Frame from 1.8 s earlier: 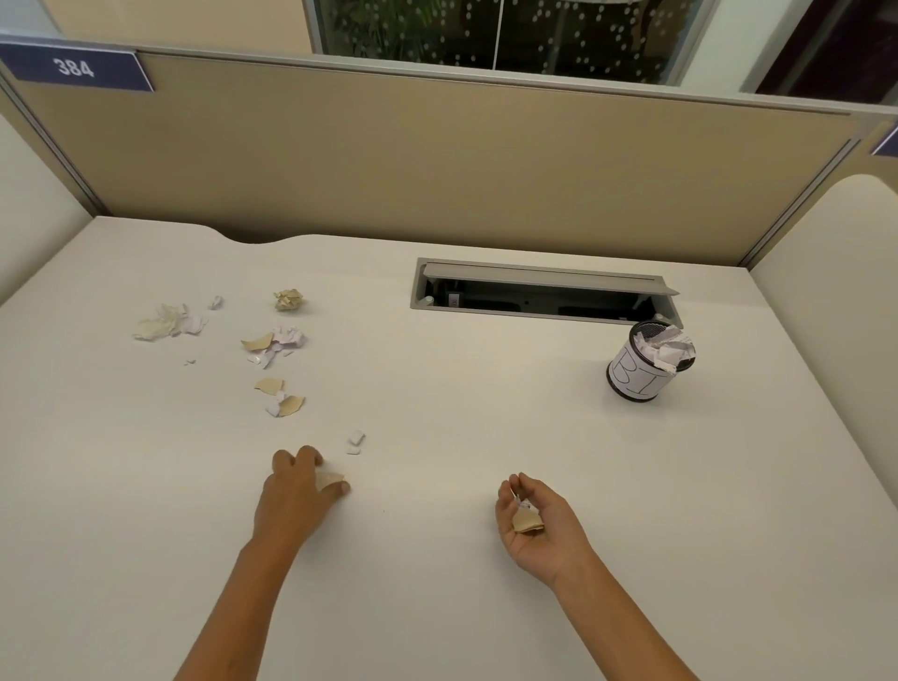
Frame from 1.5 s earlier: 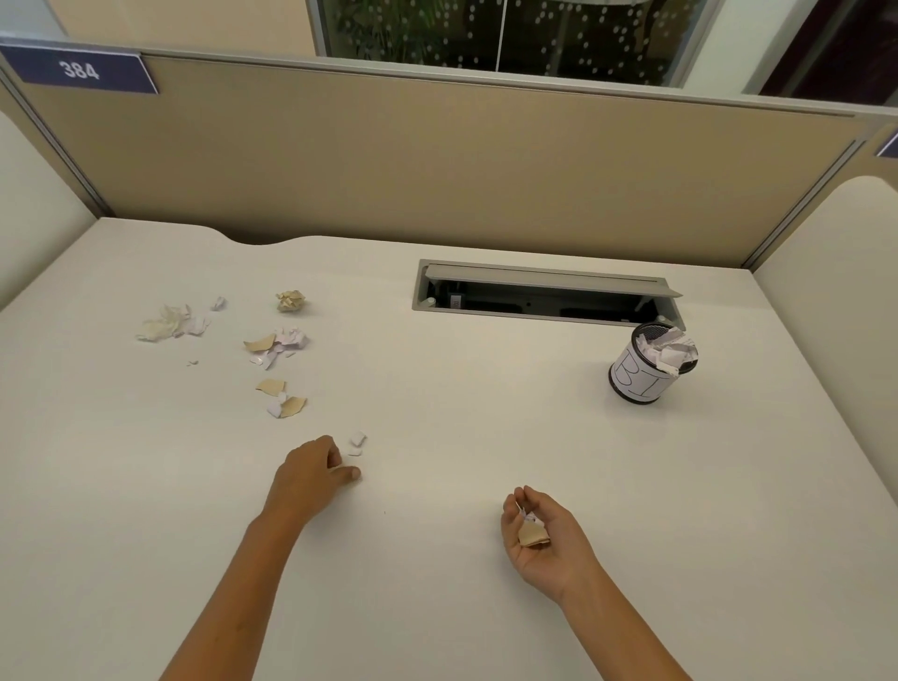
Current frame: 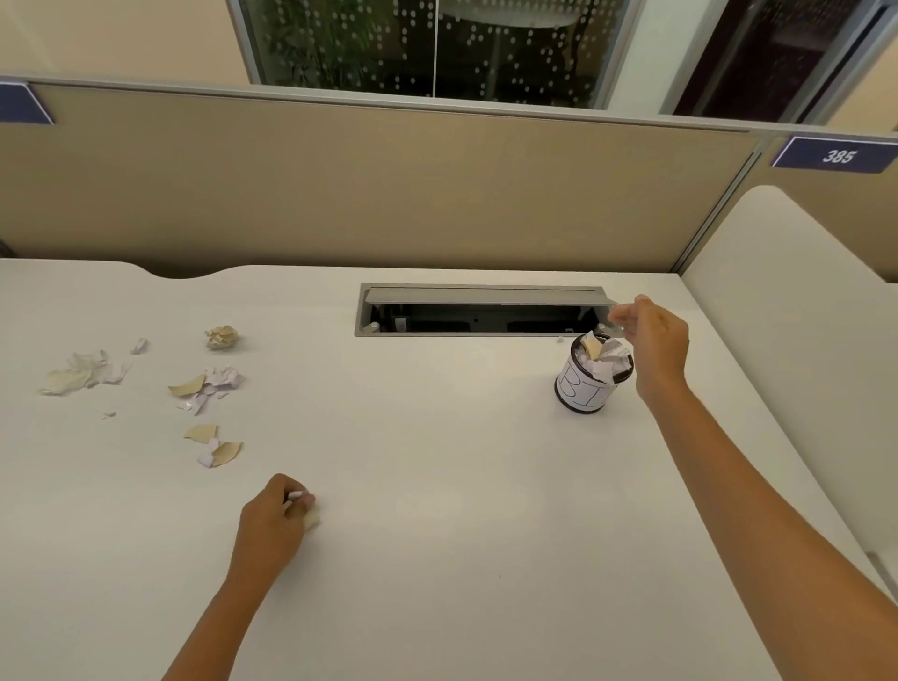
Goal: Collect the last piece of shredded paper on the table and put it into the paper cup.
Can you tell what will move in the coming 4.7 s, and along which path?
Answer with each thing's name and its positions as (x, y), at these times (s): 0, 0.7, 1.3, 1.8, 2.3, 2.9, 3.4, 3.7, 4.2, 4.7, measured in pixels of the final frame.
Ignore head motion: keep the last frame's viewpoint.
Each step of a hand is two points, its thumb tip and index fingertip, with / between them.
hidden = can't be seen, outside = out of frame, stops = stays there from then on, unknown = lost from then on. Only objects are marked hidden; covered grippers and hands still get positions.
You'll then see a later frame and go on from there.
square tan paper scrap: (310, 520) hidden hidden (609, 352) (609, 352) (609, 352) hidden hidden hidden hidden
pair of small white paper bits: (295, 496) (463, 527) hidden hidden hidden hidden hidden hidden hidden hidden
left hand: (304, 498)/(305, 504) (445, 526)/(467, 517) (412, 473)/(411, 446) (405, 427)/(399, 409) (415, 390)/(407, 369) (415, 388)/(407, 368) (412, 392)/(405, 366) (413, 412)/(404, 384) (413, 418)/(404, 390) (411, 419)/(402, 392)
right hand: (633, 307)/(609, 314) (447, 505)/(438, 518) (600, 328)/(605, 356) (622, 294)/(604, 318) (535, 339)/(535, 335) (530, 374)/(531, 355) (564, 347)/(555, 343) (616, 343)/(604, 341) (593, 355)/(581, 346) (595, 367)/(592, 373)

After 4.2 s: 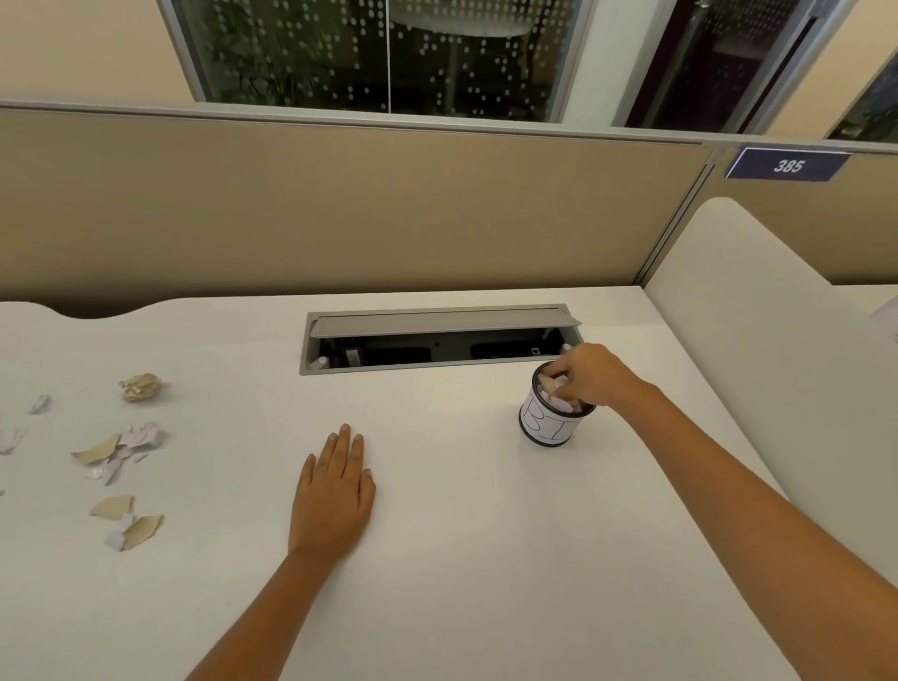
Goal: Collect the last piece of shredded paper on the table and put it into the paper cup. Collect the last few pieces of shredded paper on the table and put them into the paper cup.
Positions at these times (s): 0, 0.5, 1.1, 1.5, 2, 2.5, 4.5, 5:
two tan paper scraps with white bits: (125, 521) (125, 521) (125, 521) (125, 521) (125, 521) (117, 513) (0, 618) outside
bunch of cream paper shreds: outside outside outside outside outside outside (51, 603) outside
left hand: (363, 471)/(355, 435) (363, 472)/(354, 438) (363, 475)/(354, 437) (345, 523)/(346, 476) (132, 640)/(179, 604) outside outside outside
right hand: (557, 387)/(545, 376) (561, 398)/(558, 403) (556, 396)/(558, 402) (579, 367)/(573, 368) (311, 499)/(305, 496) (103, 544)/(116, 493) outside unknown

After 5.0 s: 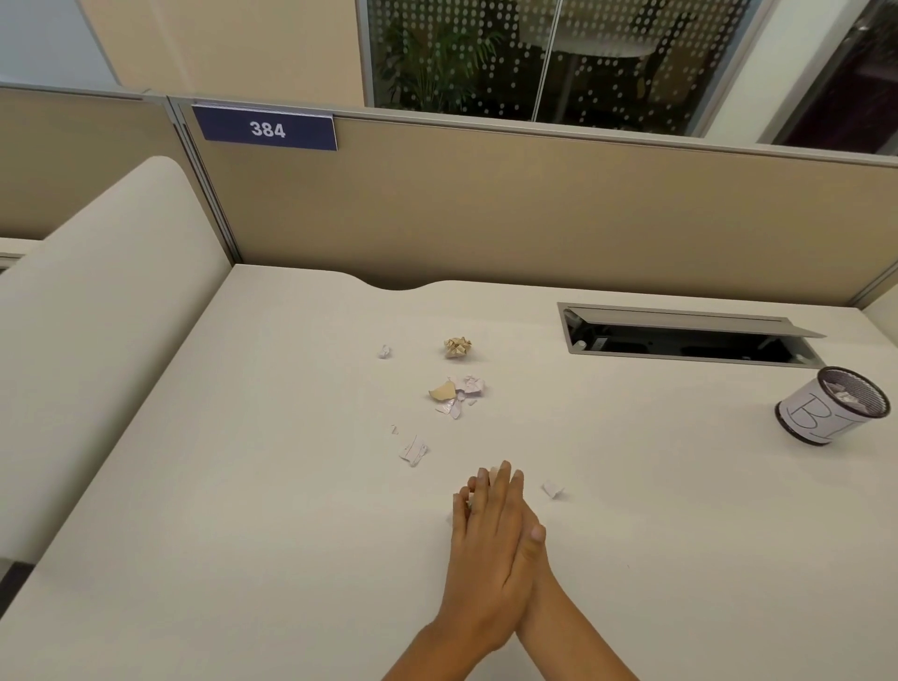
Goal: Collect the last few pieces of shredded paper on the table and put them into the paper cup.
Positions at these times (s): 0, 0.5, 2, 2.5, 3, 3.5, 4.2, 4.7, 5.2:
two tan paper scraps with white bits: (519, 508) (540, 527) hidden (583, 528) hidden hidden (853, 393) stops
bunch of cream paper shreds: (484, 491) (540, 522) hidden (583, 525) hidden hidden (851, 388) stops
left hand: (524, 529)/(513, 472) (472, 535)/(486, 504) (394, 443)/(394, 451) (535, 492)/(533, 498) (695, 519)/(707, 518) (744, 490)/(746, 452) (652, 505)/(628, 479) (606, 520)/(593, 500) (574, 490)/(567, 460)

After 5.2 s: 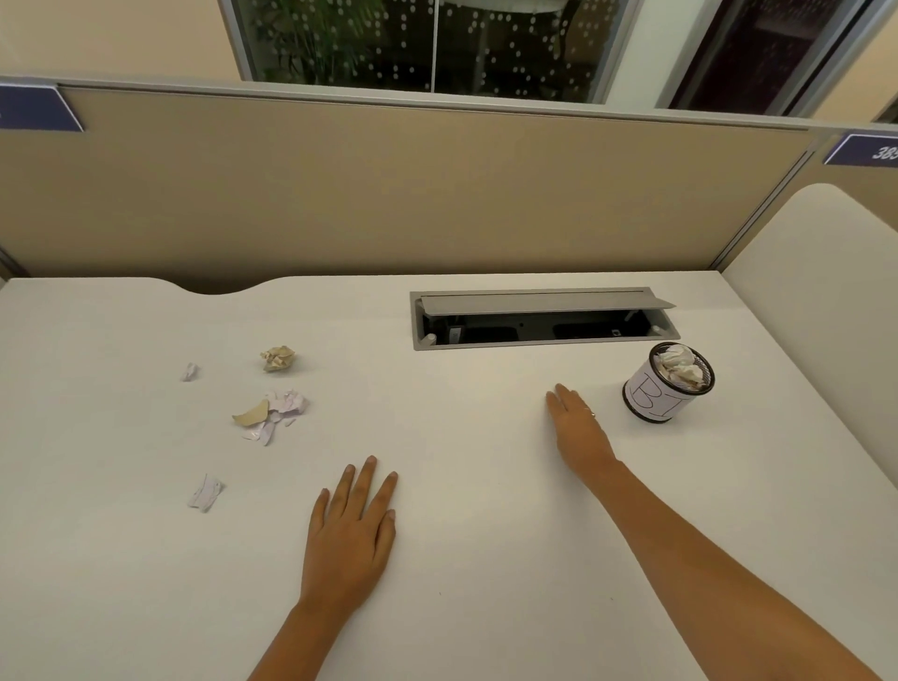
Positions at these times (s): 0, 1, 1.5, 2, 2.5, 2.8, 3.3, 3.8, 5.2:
bunch of lilac and tan paper scraps: (269, 414) (269, 414) (269, 414) (269, 414) (260, 425) (292, 454) (480, 418) (673, 358) (695, 369)
flat white paper scrap: (206, 493) (206, 493) (206, 493) (202, 494) (197, 495) (193, 512) (216, 545) (384, 517) (604, 434)
left hand: (384, 514)/(388, 476) (386, 507)/(388, 472) (378, 512)/(388, 486) (223, 506)/(220, 476) (186, 513)/(195, 502) (173, 534)/(187, 525) (210, 546)/(214, 530) (386, 513)/(391, 520) (598, 441)/(609, 428)
right hand: (555, 420)/(549, 399) (705, 359)/(698, 344) (623, 338)/(612, 333) (317, 436)/(323, 396) (245, 464)/(255, 458) (318, 463)/(307, 461) (479, 440)/(477, 432) (693, 365)/(681, 357) (626, 428)/(628, 428)

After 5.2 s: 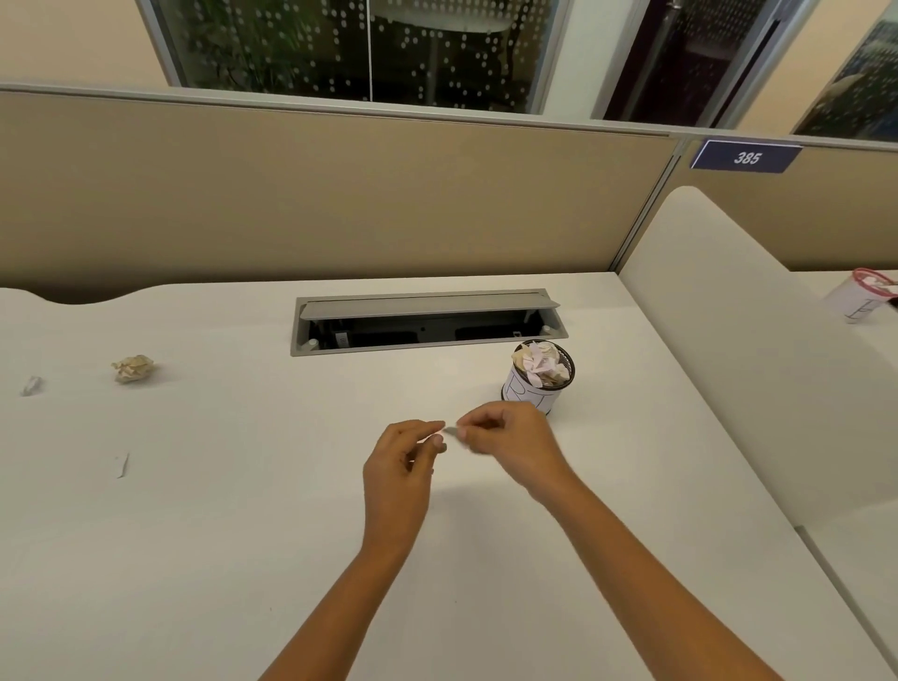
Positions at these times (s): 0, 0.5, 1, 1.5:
flat white paper scrap: (449, 431) (544, 359) hidden hidden
left hand: (430, 437)/(440, 424) (338, 497)/(346, 474) stops
right hand: (457, 423)/(462, 423) (559, 328)/(557, 323) (531, 365)/(526, 365) (533, 370)/(535, 367)

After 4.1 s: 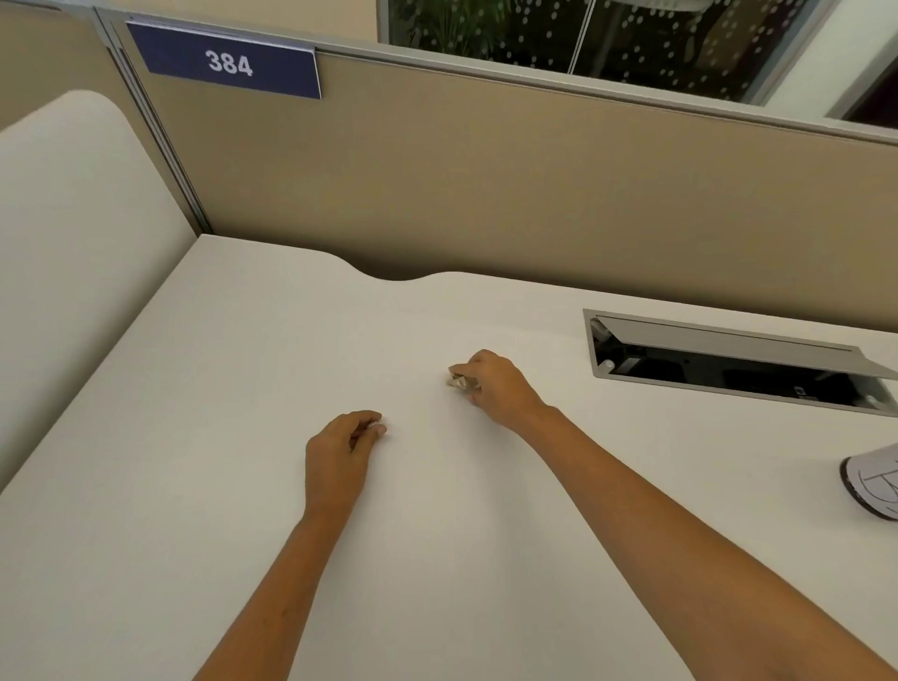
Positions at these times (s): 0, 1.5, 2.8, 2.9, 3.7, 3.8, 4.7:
small white paper wad: (382, 425) outside hidden hidden hidden hidden hidden
crumpled tan paper ball: (462, 382) (772, 598) outside outside stops
left hand: (377, 428)/(378, 419) (812, 654)/(788, 658) (665, 594)/(631, 555) (660, 592)/(629, 555) (631, 590)/(616, 547) (605, 592)/(599, 546) outside/(527, 625)
right hand: (472, 389)/(453, 371) (822, 640)/(783, 619) outside outside outside outside outside/(801, 648)

